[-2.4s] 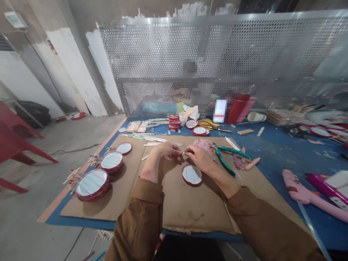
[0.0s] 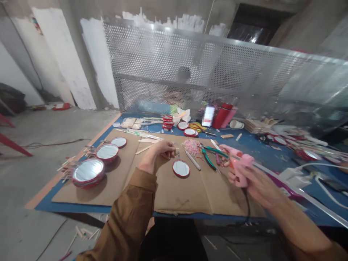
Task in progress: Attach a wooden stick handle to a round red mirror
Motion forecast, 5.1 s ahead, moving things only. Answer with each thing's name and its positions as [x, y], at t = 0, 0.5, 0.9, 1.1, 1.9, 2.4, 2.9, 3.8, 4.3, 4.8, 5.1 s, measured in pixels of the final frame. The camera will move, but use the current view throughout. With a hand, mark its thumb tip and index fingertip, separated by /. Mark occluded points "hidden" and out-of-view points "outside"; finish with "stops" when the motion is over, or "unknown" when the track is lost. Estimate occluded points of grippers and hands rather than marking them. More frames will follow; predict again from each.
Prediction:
pink hot glue gun: [238, 161] [192, 147] stops
right hand: [234, 165]/[231, 165] [187, 148]/[188, 155] [185, 150]/[188, 157] [185, 150]/[187, 160] [185, 151]/[188, 157] [186, 151]/[190, 161] [187, 151]/[190, 159] stops

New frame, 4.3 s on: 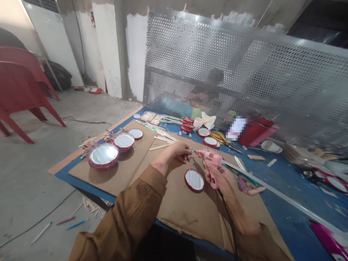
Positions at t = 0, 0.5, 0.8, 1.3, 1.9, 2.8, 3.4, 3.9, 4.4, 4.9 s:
small round red mirror: [194, 181] [194, 181] [194, 181] [194, 181] [194, 181] [194, 181] [194, 181] [194, 178] [195, 171] [196, 170]
pink hot glue gun: [212, 162] [212, 162] [212, 162] [217, 161] [309, 198] [301, 233] stops
right hand: [206, 162]/[208, 172] [207, 162]/[208, 170] [207, 162]/[206, 169] [212, 161]/[208, 166] [285, 195]/[289, 193] [222, 178]/[221, 184] [197, 161]/[199, 167] [188, 180]/[193, 168] [190, 174]/[196, 154] [191, 172]/[197, 153]

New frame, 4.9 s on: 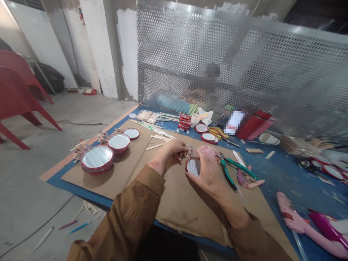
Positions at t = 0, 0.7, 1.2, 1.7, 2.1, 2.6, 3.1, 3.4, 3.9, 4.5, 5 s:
right hand: [190, 170]/[195, 150] [189, 170]/[194, 150] [189, 170]/[193, 151] [190, 170]/[194, 150] [189, 170]/[193, 150] [188, 171]/[193, 150] [188, 171]/[193, 150] [188, 171]/[193, 150] [202, 157]/[203, 149] [190, 175]/[193, 152] [190, 173]/[191, 159]

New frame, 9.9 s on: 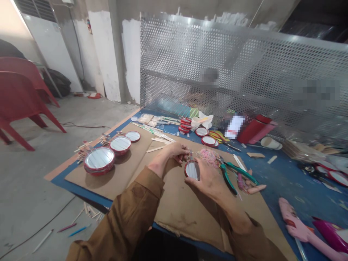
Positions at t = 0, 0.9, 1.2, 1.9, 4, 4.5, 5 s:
left hand: [191, 154]/[188, 156] [190, 149]/[189, 156] [190, 153]/[189, 156] [190, 153]/[189, 156] [184, 135]/[182, 142] unknown
right hand: [188, 176]/[192, 158] [189, 174]/[193, 155] [189, 175]/[193, 157] [188, 175]/[190, 163] [193, 132]/[189, 131] [187, 155]/[182, 153] [214, 144]/[213, 152]

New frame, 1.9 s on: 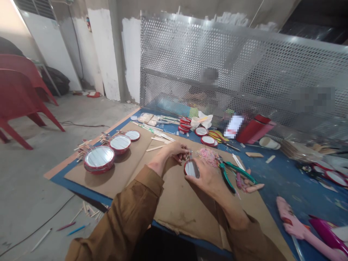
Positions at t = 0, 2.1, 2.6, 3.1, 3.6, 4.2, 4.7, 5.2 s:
left hand: [189, 152]/[189, 155] [183, 135]/[182, 141] unknown
right hand: [188, 174]/[189, 163] [192, 131]/[189, 131] [186, 154]/[182, 152] [213, 144]/[213, 152] [180, 146]/[177, 146] [183, 143]/[181, 142] [173, 152]/[169, 150] unknown

